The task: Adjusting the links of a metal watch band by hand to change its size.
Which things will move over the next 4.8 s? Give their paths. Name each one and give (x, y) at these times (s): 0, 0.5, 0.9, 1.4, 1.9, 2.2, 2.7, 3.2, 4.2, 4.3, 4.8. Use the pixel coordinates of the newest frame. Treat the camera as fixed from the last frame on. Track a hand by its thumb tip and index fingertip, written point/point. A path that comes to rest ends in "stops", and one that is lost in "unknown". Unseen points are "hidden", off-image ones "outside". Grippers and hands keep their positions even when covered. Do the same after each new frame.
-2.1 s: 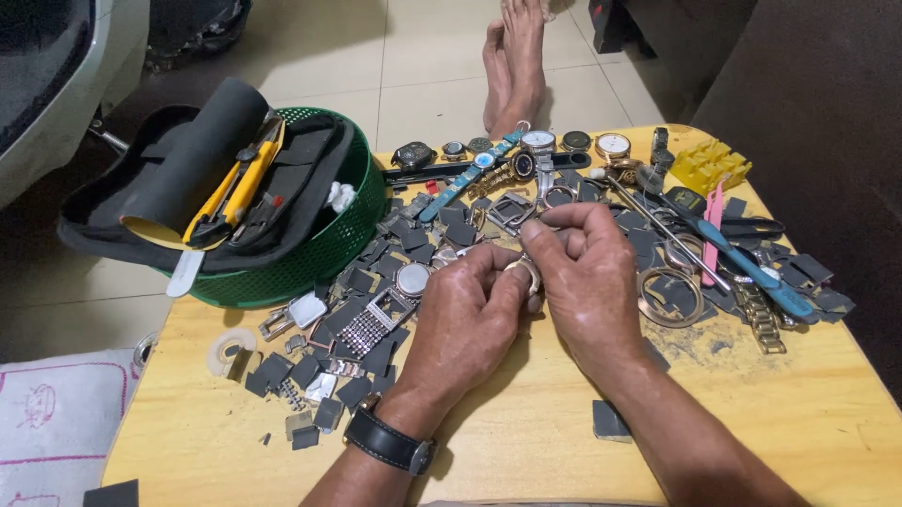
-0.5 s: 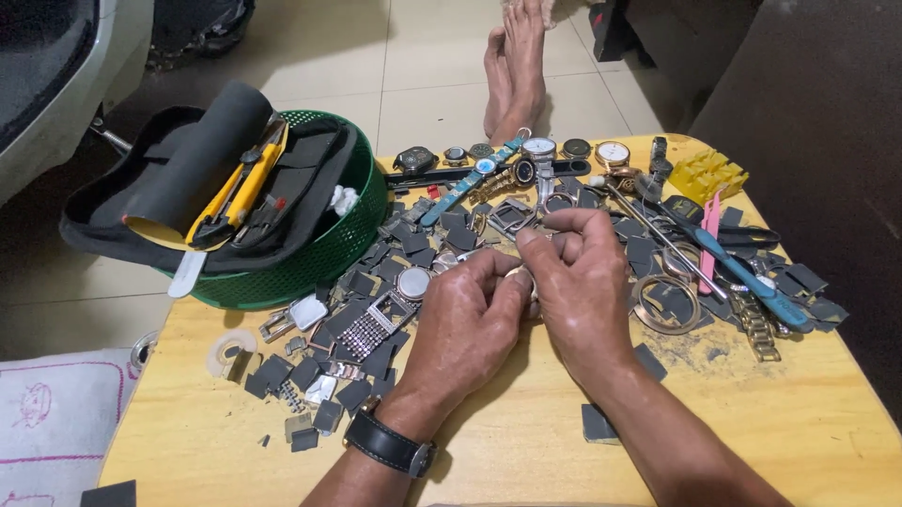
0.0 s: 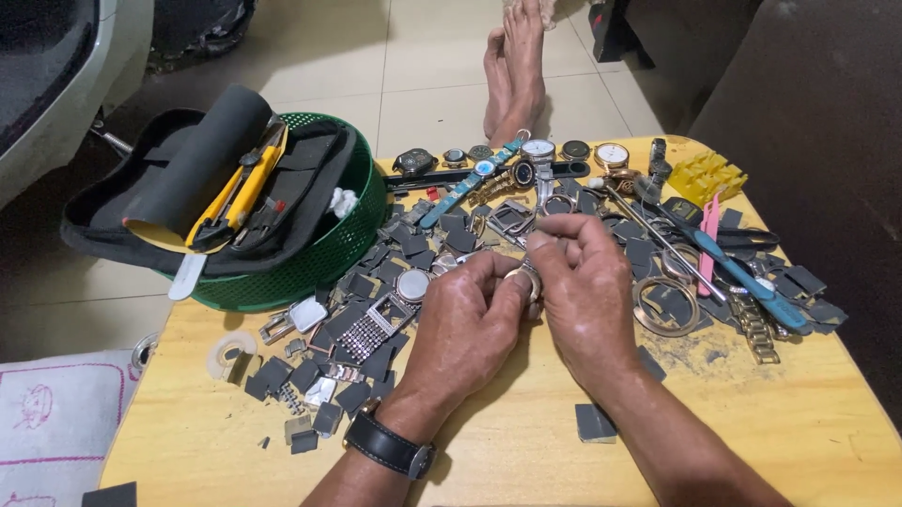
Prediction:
left hand: (514, 281)/(531, 279) (519, 285)/(534, 281) (526, 289)/(533, 280) (522, 289)/(532, 274) (524, 287)/(533, 265) (520, 288)/(536, 269) (520, 288)/(538, 272) (523, 286)/(534, 259) (522, 285)/(529, 251) (524, 284)/(533, 249) (524, 293)/(533, 279)
right hand: (536, 239)/(542, 225) (535, 236)/(538, 225) (531, 235)/(534, 226) (520, 246)/(530, 219) (525, 243)/(536, 222) (529, 235)/(538, 232) (535, 234)/(540, 230) (525, 246)/(542, 220) stops

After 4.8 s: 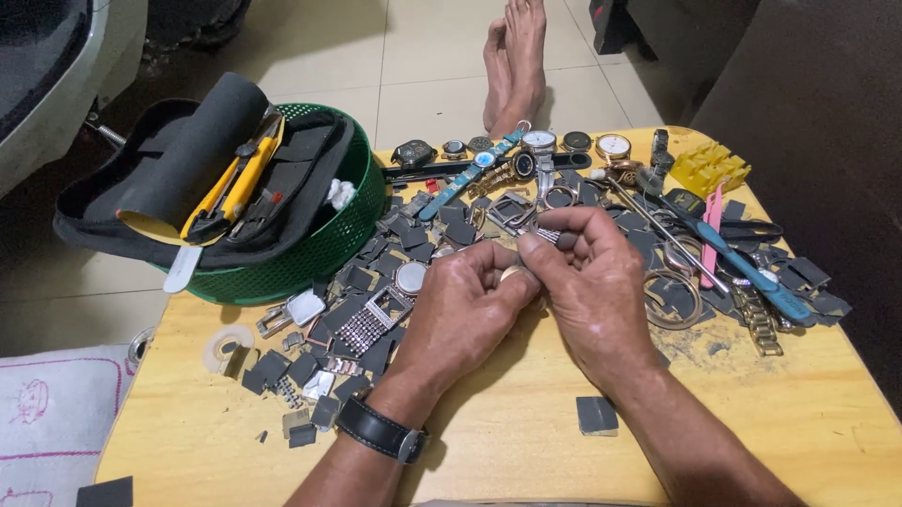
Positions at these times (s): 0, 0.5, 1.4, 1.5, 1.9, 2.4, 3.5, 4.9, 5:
right hand: (518, 239)/(539, 218) (524, 230)/(533, 216) (528, 231)/(534, 221) (514, 238)/(526, 227) (522, 236)/(534, 217) (514, 245)/(522, 233) (528, 233)/(534, 221) stops

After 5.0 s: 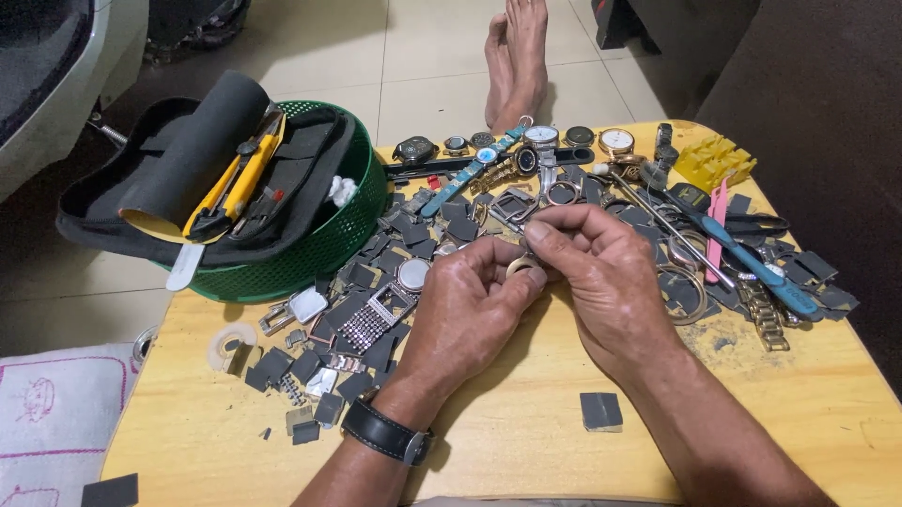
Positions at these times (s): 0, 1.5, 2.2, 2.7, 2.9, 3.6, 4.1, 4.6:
metal link-band wristwatch: (528, 261) (527, 259) (524, 260) (534, 261) (527, 262) (524, 269) (514, 257) (506, 261)
left hand: (531, 281)/(534, 268) (523, 277)/(533, 267) (529, 280)/(533, 276) (531, 281)/(540, 272) (531, 279)/(543, 266) (531, 290)/(539, 269) (513, 267)/(525, 252) (493, 268)/(524, 258)
right hand: (533, 225)/(539, 214) (537, 216)/(546, 205) (521, 230)/(538, 212) (536, 220)/(547, 215) (531, 224)/(544, 217) (526, 234)/(534, 223) (524, 233)/(541, 222) (509, 251)/(515, 235)

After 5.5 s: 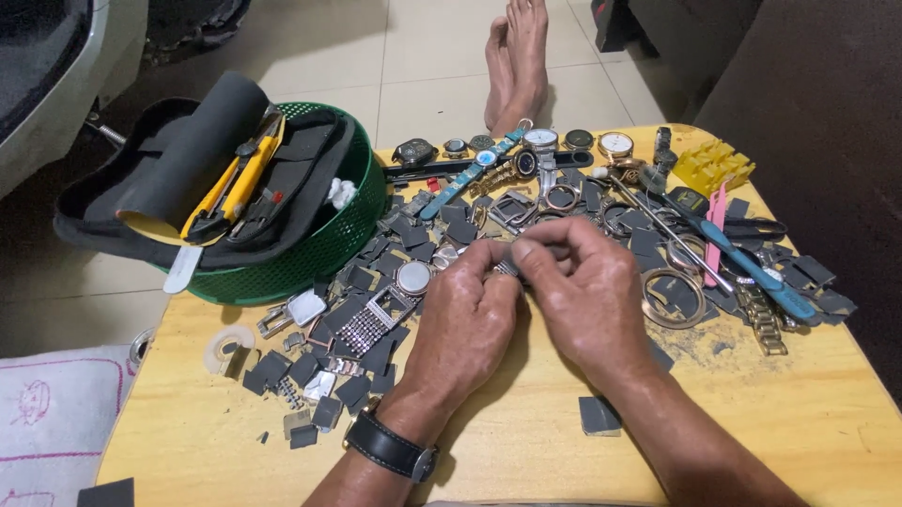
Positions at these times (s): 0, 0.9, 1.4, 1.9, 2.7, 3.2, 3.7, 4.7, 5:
metal link-band wristwatch: (506, 269) (507, 268) (509, 266) (518, 258) (532, 267) (536, 266) (528, 264) stops
left hand: (500, 284)/(530, 268) (503, 284)/(532, 267) (509, 274)/(536, 247) (505, 285)/(513, 230) (525, 281)/(533, 273) (524, 282)/(535, 274) (516, 273)/(528, 268) (507, 267)/(518, 265) (510, 268)/(520, 267)
right hand: (523, 246)/(524, 239) (524, 253)/(525, 245) (516, 247)/(532, 224) (525, 249)/(546, 224) (554, 236)/(560, 217) (558, 235)/(563, 215) (536, 252)/(549, 219) stops

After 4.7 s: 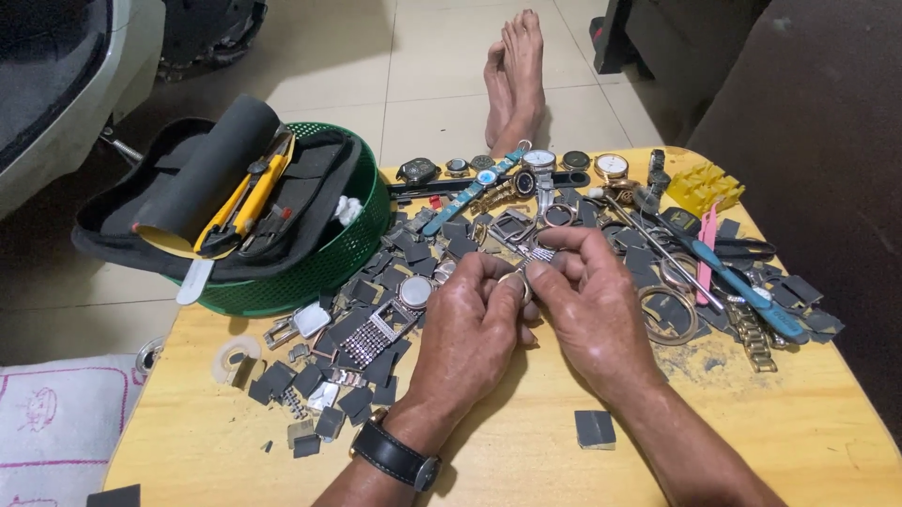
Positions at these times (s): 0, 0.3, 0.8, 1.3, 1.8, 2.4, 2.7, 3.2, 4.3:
left hand: (509, 282)/(518, 280) (511, 282)/(521, 281) (527, 294)/(529, 299) (526, 296)/(527, 300) (520, 296)/(526, 301) (518, 289)/(524, 293) (520, 293)/(529, 296) (527, 296)/(528, 302) (528, 294)/(531, 299)
right hand: (538, 269)/(543, 241) (536, 270)/(546, 241) (535, 264)/(539, 242) (535, 267)/(542, 244) (536, 279)/(538, 258) (530, 272)/(525, 253) (526, 280)/(524, 255) (531, 264)/(537, 249) (544, 254)/(545, 244)

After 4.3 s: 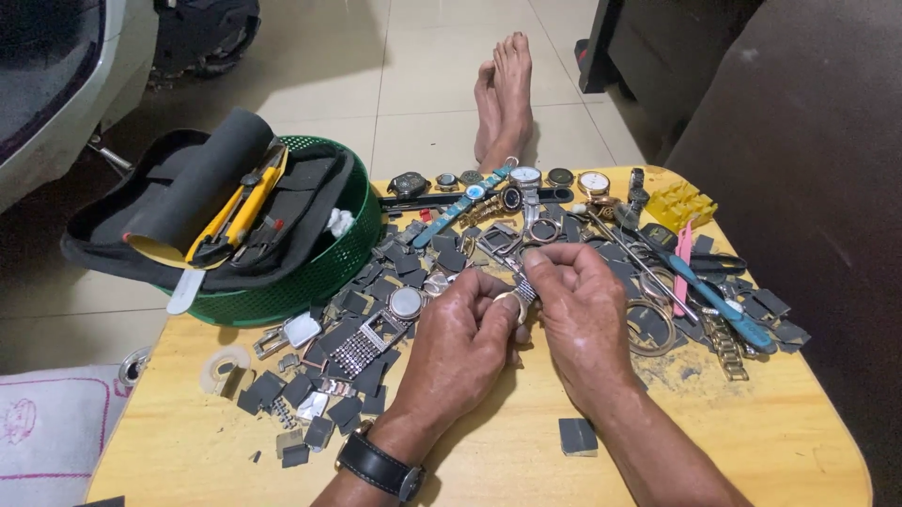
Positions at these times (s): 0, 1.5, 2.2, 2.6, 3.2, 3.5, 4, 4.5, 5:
left hand: (513, 304)/(517, 309) (511, 313)/(521, 315) (522, 318)/(529, 322) (521, 315)/(526, 324) (523, 320)/(528, 325) (517, 309)/(522, 318) (514, 309)/(531, 314) (509, 304)/(528, 309) (509, 313)/(533, 314)
right hand: (529, 265)/(531, 256) (515, 272)/(532, 252) (531, 263)/(546, 247) (526, 269)/(537, 253) (533, 262)/(541, 246) (524, 273)/(540, 241) (515, 266)/(535, 249) (505, 274)/(525, 251) (519, 259)/(535, 252)

